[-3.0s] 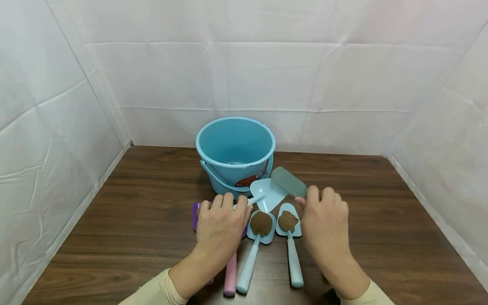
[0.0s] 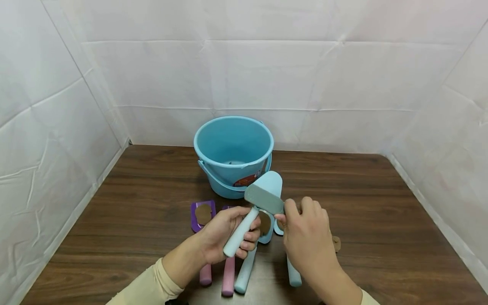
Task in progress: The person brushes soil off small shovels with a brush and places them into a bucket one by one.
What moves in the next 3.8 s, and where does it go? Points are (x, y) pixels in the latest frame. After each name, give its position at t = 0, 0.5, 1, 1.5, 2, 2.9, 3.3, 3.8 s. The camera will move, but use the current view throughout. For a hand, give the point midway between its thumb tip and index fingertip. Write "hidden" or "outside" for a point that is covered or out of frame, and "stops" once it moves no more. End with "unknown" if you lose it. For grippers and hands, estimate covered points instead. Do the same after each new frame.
gray-green brush: hidden (308, 189) (288, 204) (292, 206) (310, 189) (311, 192) (280, 217) (319, 185)

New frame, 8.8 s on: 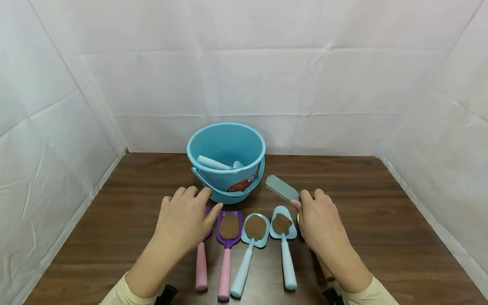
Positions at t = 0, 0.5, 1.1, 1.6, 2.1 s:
purple shovel with pink handle: (201, 250) (201, 250) (201, 243) (190, 236) (178, 233)
left hand: (218, 202) (205, 232) (204, 249) (187, 241) (177, 236)

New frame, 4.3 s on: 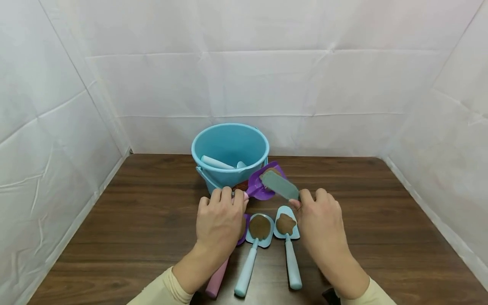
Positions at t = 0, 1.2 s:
gray-green brush: (295, 194) (310, 185)

